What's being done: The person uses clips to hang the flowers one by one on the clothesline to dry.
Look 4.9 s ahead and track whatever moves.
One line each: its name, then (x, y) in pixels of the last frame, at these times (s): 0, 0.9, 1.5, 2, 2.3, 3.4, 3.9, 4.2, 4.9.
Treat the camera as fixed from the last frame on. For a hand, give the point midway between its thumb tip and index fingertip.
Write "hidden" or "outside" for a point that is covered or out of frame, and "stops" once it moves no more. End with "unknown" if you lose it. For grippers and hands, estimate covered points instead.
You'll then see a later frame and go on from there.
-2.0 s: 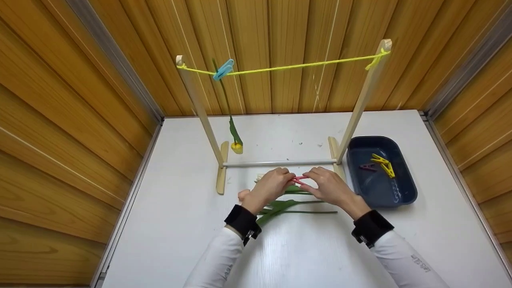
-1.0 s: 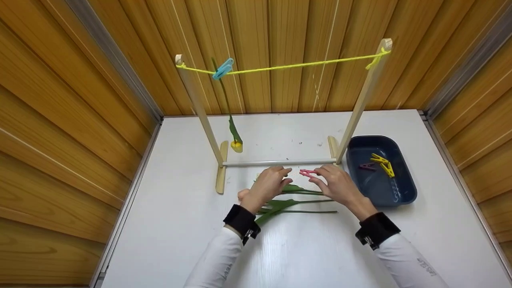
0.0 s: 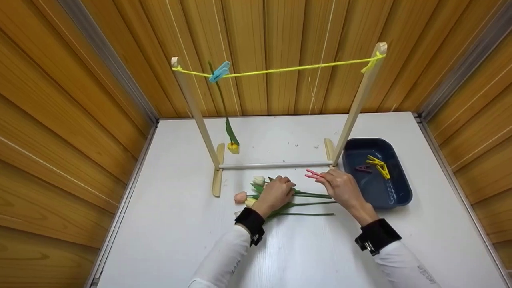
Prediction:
red clothespin: (314, 174) (313, 177) (313, 177) (311, 177) (310, 177) (302, 154) (294, 131) (284, 112) (268, 78)
white tulip: (287, 190) (284, 189) (281, 187) (279, 185) (281, 176) (263, 141) (256, 135) (251, 128) (247, 123)
left hand: (298, 191) (288, 191) (284, 192) (282, 187) (284, 181) (268, 146) (262, 141) (258, 136) (254, 131)
right hand: (323, 184) (322, 185) (321, 186) (320, 186) (319, 184) (311, 160) (306, 138) (296, 118) (281, 84)

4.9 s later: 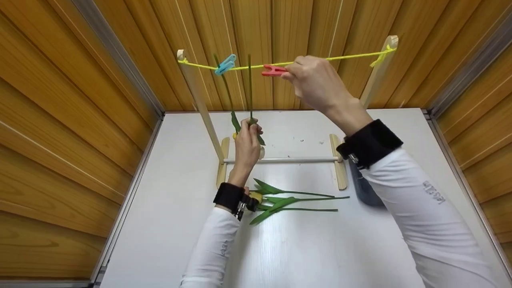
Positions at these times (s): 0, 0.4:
red clothespin: (274, 71) (264, 63)
right hand: (288, 78) (278, 69)

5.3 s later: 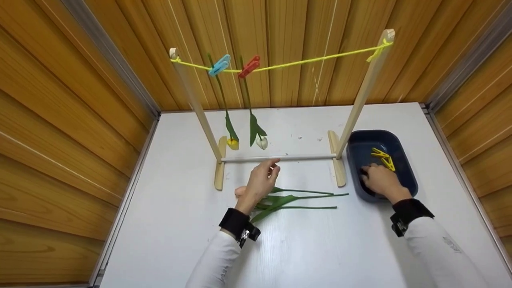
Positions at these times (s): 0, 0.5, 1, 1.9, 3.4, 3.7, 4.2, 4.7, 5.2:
purple clothespin: hidden (369, 171) (368, 166) (313, 160) (302, 170) (302, 172) (304, 173) (310, 169) (317, 168)
left hand: (284, 166) (284, 170) (287, 170) (301, 165) (303, 173) (303, 175) (303, 175) (296, 168) (294, 184)
right hand: (368, 174) (376, 175) (374, 170) (320, 165) (304, 177) (307, 180) (309, 180) (319, 178) (328, 178)

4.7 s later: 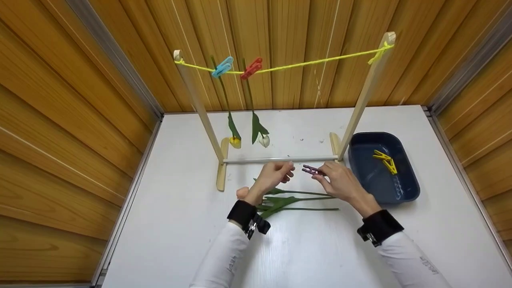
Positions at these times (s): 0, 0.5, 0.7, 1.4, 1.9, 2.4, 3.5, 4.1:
purple clothespin: (311, 170) (319, 169) (320, 170) (322, 172) (322, 173) (324, 168) (320, 140) (311, 108)
pink tulip: (283, 191) (283, 191) (283, 191) (282, 192) (281, 186) (278, 171) (277, 142) (274, 130)
left hand: (298, 170) (295, 185) (291, 189) (279, 192) (277, 188) (280, 177) (283, 148) (282, 136)
right hand: (320, 179) (330, 180) (331, 180) (333, 184) (333, 184) (335, 178) (333, 152) (327, 119)

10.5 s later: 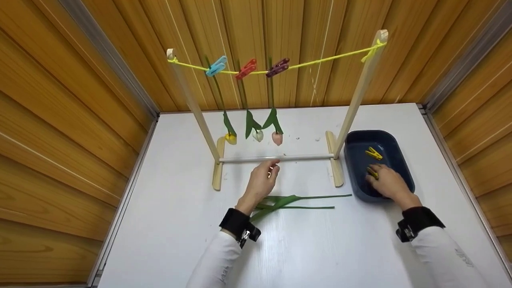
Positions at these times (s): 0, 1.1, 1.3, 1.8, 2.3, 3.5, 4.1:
yellow clothespin: (374, 174) (367, 161) (359, 159) (327, 168) (308, 175) (300, 184) (297, 183)
left hand: (283, 166) (288, 164) (289, 164) (298, 167) (302, 175) stops
right hand: (374, 173) (374, 164) (364, 162) (330, 171) (312, 178) (308, 179) (306, 180)

